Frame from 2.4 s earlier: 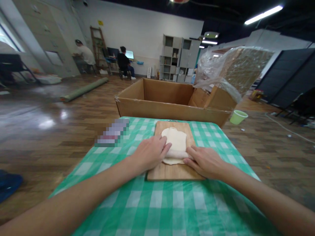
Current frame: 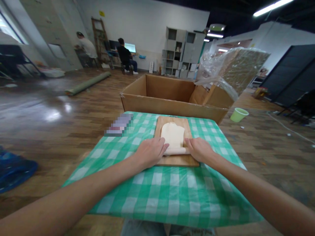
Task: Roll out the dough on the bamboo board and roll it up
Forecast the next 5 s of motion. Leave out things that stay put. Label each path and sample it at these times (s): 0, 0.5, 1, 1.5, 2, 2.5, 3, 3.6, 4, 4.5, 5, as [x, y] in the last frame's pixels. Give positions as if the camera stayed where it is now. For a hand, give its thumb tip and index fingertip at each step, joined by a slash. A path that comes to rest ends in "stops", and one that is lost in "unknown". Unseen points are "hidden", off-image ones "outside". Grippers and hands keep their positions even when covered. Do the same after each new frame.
wooden rolling pin: [176, 151] [175, 153] [177, 156] [173, 150] [173, 150] [173, 155] [174, 148] [173, 149] [173, 148] [172, 144] [173, 143]
left hand: [167, 145]/[162, 147] [165, 146]/[163, 148] [170, 149]/[165, 148] [163, 144]/[161, 148] [162, 142]/[160, 146] [163, 151]/[161, 153] [166, 141]/[161, 141] [163, 144]/[161, 148] [163, 144]/[160, 147] [163, 135]/[160, 139] [163, 134]/[162, 132]
right hand: [185, 141]/[189, 147] [184, 146]/[187, 150] [188, 146]/[190, 153] [184, 144]/[186, 148] [184, 144]/[185, 148] [184, 152]/[187, 154] [185, 138]/[189, 147] [183, 142]/[186, 146] [183, 144]/[186, 148] [184, 139]/[187, 142] [184, 140]/[186, 142]

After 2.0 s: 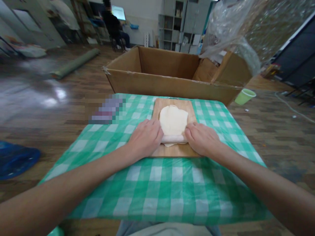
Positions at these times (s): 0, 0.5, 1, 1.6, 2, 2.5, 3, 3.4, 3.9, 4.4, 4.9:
wooden rolling pin: [174, 139] [175, 146] [175, 137] [175, 138] [174, 137] [173, 132] [174, 131] [175, 138] [175, 147] [177, 136] [176, 136]
left hand: [161, 130]/[159, 134] [163, 141]/[160, 144] [165, 129]/[160, 129] [162, 133]/[160, 136] [162, 132]/[159, 136] [162, 121]/[159, 126] [162, 120]/[161, 117] [165, 132]/[164, 118] [169, 156]/[164, 131] [166, 131]/[160, 131] [165, 133]/[161, 134]
right hand: [187, 132]/[189, 136] [187, 142]/[191, 143] [190, 125]/[193, 135] [187, 130]/[189, 133] [187, 132]/[189, 136] [187, 126]/[191, 128] [188, 126]/[190, 129] [186, 130]/[190, 131] [185, 154]/[189, 137] [190, 125]/[192, 131] [187, 130]/[189, 134]

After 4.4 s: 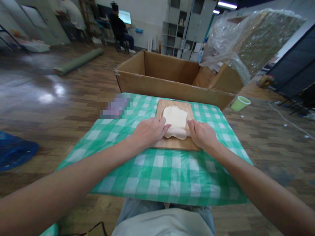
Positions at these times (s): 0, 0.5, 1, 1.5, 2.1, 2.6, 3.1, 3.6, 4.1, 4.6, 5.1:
pale dough sheet: [175, 121] [175, 121] [175, 122] [175, 124] [176, 120] [174, 123] [174, 122] [175, 123] [175, 129] [175, 130] [175, 124]
wooden rolling pin: [177, 132] [176, 133] [176, 136] [177, 141] [177, 124] [174, 131] [175, 138] [176, 137] [175, 123] [175, 126] [175, 132]
left hand: [168, 127]/[162, 128] [167, 129]/[163, 130] [168, 136]/[164, 135] [169, 148]/[163, 141] [168, 118]/[162, 121] [166, 131]/[163, 131] [168, 150]/[162, 138] [172, 148]/[165, 126] [174, 111]/[168, 105] [174, 118]/[168, 107] [173, 140]/[170, 120]
right hand: [188, 123]/[190, 129] [186, 128]/[187, 131] [185, 139]/[187, 137] [185, 157]/[188, 137] [188, 117]/[190, 124] [185, 130]/[187, 122] [183, 155]/[189, 133] [186, 151]/[189, 132] [183, 116]/[183, 110] [183, 122]/[183, 113] [182, 139]/[183, 122]

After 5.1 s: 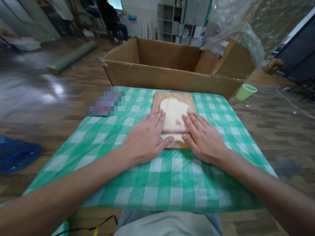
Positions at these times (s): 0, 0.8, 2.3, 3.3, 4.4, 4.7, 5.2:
pale dough sheet: [174, 119] [174, 125] [170, 128] [174, 120] stops
wooden rolling pin: [174, 129] [174, 117] [171, 120] [174, 124] [174, 125] [176, 128] [176, 130]
left hand: [172, 138]/[167, 115] [170, 107]/[167, 93] [187, 93]/[179, 85] [168, 121]/[163, 108] [172, 130]/[167, 113] [173, 139]/[170, 115] [171, 136]/[171, 116]
right hand: [182, 137]/[183, 116] [179, 108]/[180, 99] [176, 122]/[175, 111] [182, 120]/[178, 109] [184, 121]/[181, 109] [187, 142]/[186, 119] [186, 142]/[184, 119]

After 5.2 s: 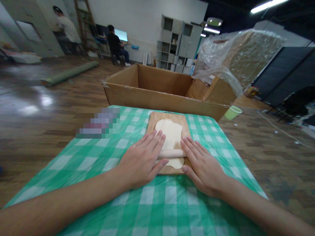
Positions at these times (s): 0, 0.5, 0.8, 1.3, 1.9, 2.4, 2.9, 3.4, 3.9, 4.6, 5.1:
pale dough sheet: [171, 142] [170, 141] [169, 143] [168, 146] [169, 142] [169, 141] [167, 146] [169, 148] [171, 141] [168, 146] [170, 148]
wooden rolling pin: [172, 154] [171, 151] [170, 158] [167, 137] [170, 153] [171, 146] [167, 134] [170, 141] [171, 150] [169, 136] [173, 145]
left hand: [167, 160]/[166, 138] [167, 155]/[163, 134] [166, 178]/[164, 146] [164, 124]/[162, 117] [169, 169]/[163, 140] [168, 141]/[161, 125] [163, 120]/[164, 115] [168, 134]/[161, 119] [170, 153]/[165, 132] [167, 123]/[162, 116] [169, 139]/[161, 123]
right hand: [182, 167]/[179, 142] [179, 162]/[178, 139] [179, 185]/[180, 151] [173, 128]/[175, 119] [176, 175]/[178, 144] [177, 147]/[178, 130] [173, 123]/[173, 117] [177, 139]/[178, 126] [178, 169]/[181, 140] [177, 129]/[175, 121] [178, 153]/[179, 133]

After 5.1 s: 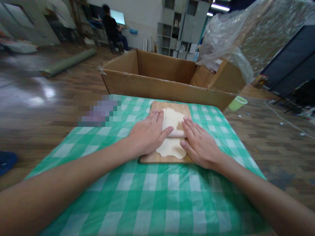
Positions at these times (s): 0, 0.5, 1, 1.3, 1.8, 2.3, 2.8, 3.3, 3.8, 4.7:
pale dough sheet: [172, 138] [173, 129] [169, 135] [169, 137] [171, 136] [174, 130] [170, 135] [169, 136] [169, 136] [170, 130]
wooden rolling pin: [175, 134] [173, 138] [167, 118] [169, 121] [173, 129] [174, 137] [171, 124] [169, 120] [169, 118] [171, 135]
left hand: [171, 128]/[163, 112] [170, 141]/[164, 121] [167, 101]/[166, 101] [168, 110]/[169, 106] [172, 124]/[167, 110] [173, 149]/[169, 126] [172, 115]/[166, 104] [169, 110]/[168, 105] [166, 105]/[167, 101] [165, 137]/[163, 122]
right hand: [180, 142]/[181, 122] [180, 161]/[182, 132] [176, 108]/[180, 102] [176, 114]/[177, 108] [178, 135]/[180, 117] [179, 163]/[182, 132] [177, 120]/[175, 110] [174, 109]/[174, 103] [174, 105]/[174, 102] [173, 152]/[180, 125]

